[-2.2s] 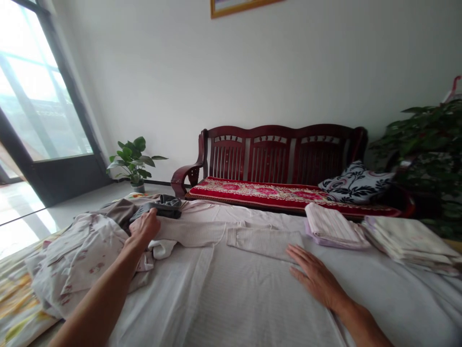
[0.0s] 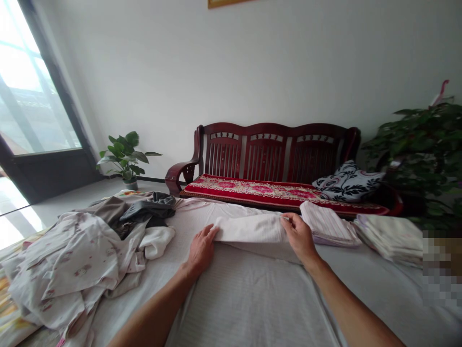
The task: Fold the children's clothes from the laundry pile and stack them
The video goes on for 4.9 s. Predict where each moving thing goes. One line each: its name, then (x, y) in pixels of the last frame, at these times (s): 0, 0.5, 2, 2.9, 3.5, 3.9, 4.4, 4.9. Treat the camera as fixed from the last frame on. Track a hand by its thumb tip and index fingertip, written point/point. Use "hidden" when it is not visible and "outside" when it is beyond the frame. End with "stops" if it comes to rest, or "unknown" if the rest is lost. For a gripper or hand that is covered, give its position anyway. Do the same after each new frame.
off-white long-sleeved child's shirt: (245, 275) (246, 275) (253, 291) (253, 291) (256, 300) (257, 270) stops
left hand: (208, 245)/(219, 229) (212, 245)/(225, 236) (217, 252)/(221, 236) (189, 287)/(209, 276) (198, 309)/(204, 313) (207, 267)/(193, 283) (205, 275)/(210, 268) (197, 295)/(207, 287)
right hand: (282, 220)/(281, 219) (286, 234)/(284, 232) (298, 261)/(292, 246) (317, 294)/(300, 274) outside (317, 296)/(311, 294) (320, 301)/(309, 287) (323, 317)/(313, 302)

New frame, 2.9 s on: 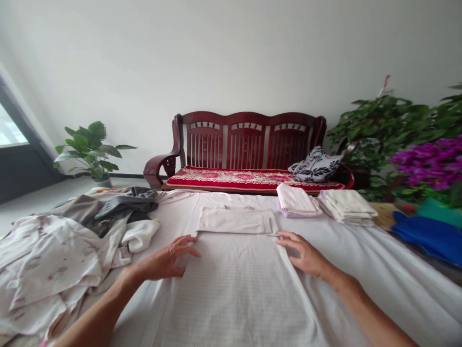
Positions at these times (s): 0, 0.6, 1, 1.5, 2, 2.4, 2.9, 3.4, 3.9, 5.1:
off-white long-sleeved child's shirt: (238, 265) (239, 269) (240, 245) (239, 244) (239, 243) (239, 244) (239, 243) (238, 229) (238, 220) (235, 221)
left hand: (178, 271)/(197, 258) (188, 286)/(194, 288) (195, 250)/(182, 265) (193, 257)/(197, 251) (186, 275)/(195, 267) (182, 271)/(195, 259) (184, 266)/(199, 255) (194, 225)/(194, 233) (202, 207)/(202, 209) (224, 217)/(224, 208)
right hand: (289, 256)/(275, 244) (291, 293)/(288, 296) (287, 257)/(284, 257) (290, 260)/(282, 252) (292, 271)/(286, 263) (298, 280)/(282, 266) (295, 277)/(279, 258) (288, 235)/(283, 236) (270, 204)/(271, 213) (240, 216)/(241, 209)

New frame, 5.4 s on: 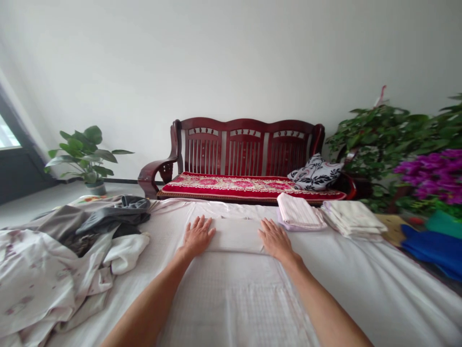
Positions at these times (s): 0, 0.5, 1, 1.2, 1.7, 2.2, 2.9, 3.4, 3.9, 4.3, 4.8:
off-white long-sleeved child's shirt: (235, 235) (236, 235) (238, 235) (237, 236) (238, 235) (235, 235) (236, 234) (235, 229) (254, 200) (244, 230) (236, 242)
left hand: (213, 229)/(210, 220) (201, 230)/(204, 218) (217, 241)/(216, 226) (216, 242)/(215, 226) (216, 242)/(215, 226) (211, 238)/(209, 225) (202, 223)/(196, 217) (213, 214)/(212, 217) (216, 208)/(217, 208) (210, 228)/(213, 227) (204, 230)/(206, 219)
right hand: (261, 231)/(262, 221) (280, 234)/(281, 227) (278, 235)/(278, 229) (282, 234)/(278, 231) (270, 234)/(271, 226) (265, 237)/(264, 226) (274, 231)/(276, 225) (248, 239)/(250, 214) (266, 188)/(260, 184) (273, 211)/(274, 207) unknown

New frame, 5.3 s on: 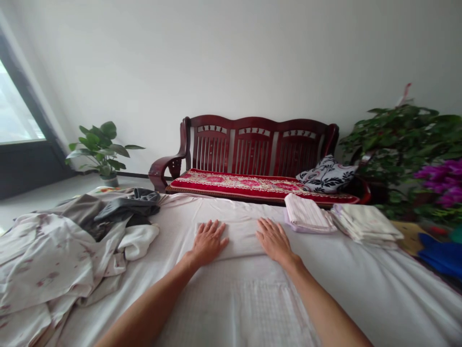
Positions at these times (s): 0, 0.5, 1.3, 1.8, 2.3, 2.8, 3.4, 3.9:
right hand: (257, 233)/(256, 221) (262, 236)/(258, 236) (259, 233)/(259, 238) (266, 224)/(266, 232) (249, 222)/(252, 207) (272, 223)/(267, 217) (266, 233)/(265, 235) unknown

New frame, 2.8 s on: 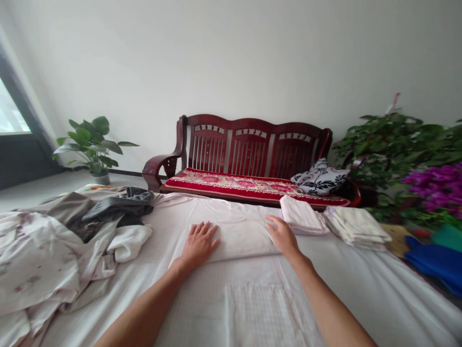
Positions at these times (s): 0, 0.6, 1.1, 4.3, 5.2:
off-white long-sleeved child's shirt: (235, 239) (235, 240) (237, 239) (225, 242) (232, 243)
right hand: (268, 224)/(262, 219) (261, 235)/(260, 237) unknown

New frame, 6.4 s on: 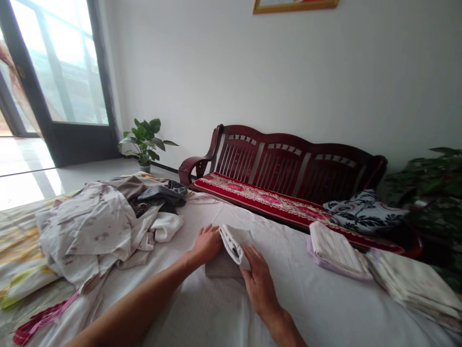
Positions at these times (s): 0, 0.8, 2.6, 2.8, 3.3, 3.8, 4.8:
off-white long-sleeved child's shirt: (231, 251) (227, 248) (229, 251) (230, 255) (223, 254) (263, 251) (450, 261)
left hand: (221, 243)/(226, 236) (209, 223)/(216, 226) (238, 278)/(251, 262) (226, 248)/(230, 237) (220, 234)/(205, 218) (249, 236)/(248, 231) (252, 261)/(252, 252)
right hand: (242, 263)/(240, 244) (226, 267)/(219, 245) (249, 226)/(242, 225) (243, 240)/(242, 233) (242, 247)/(246, 242) (292, 240)/(278, 239) (445, 275)/(438, 251)

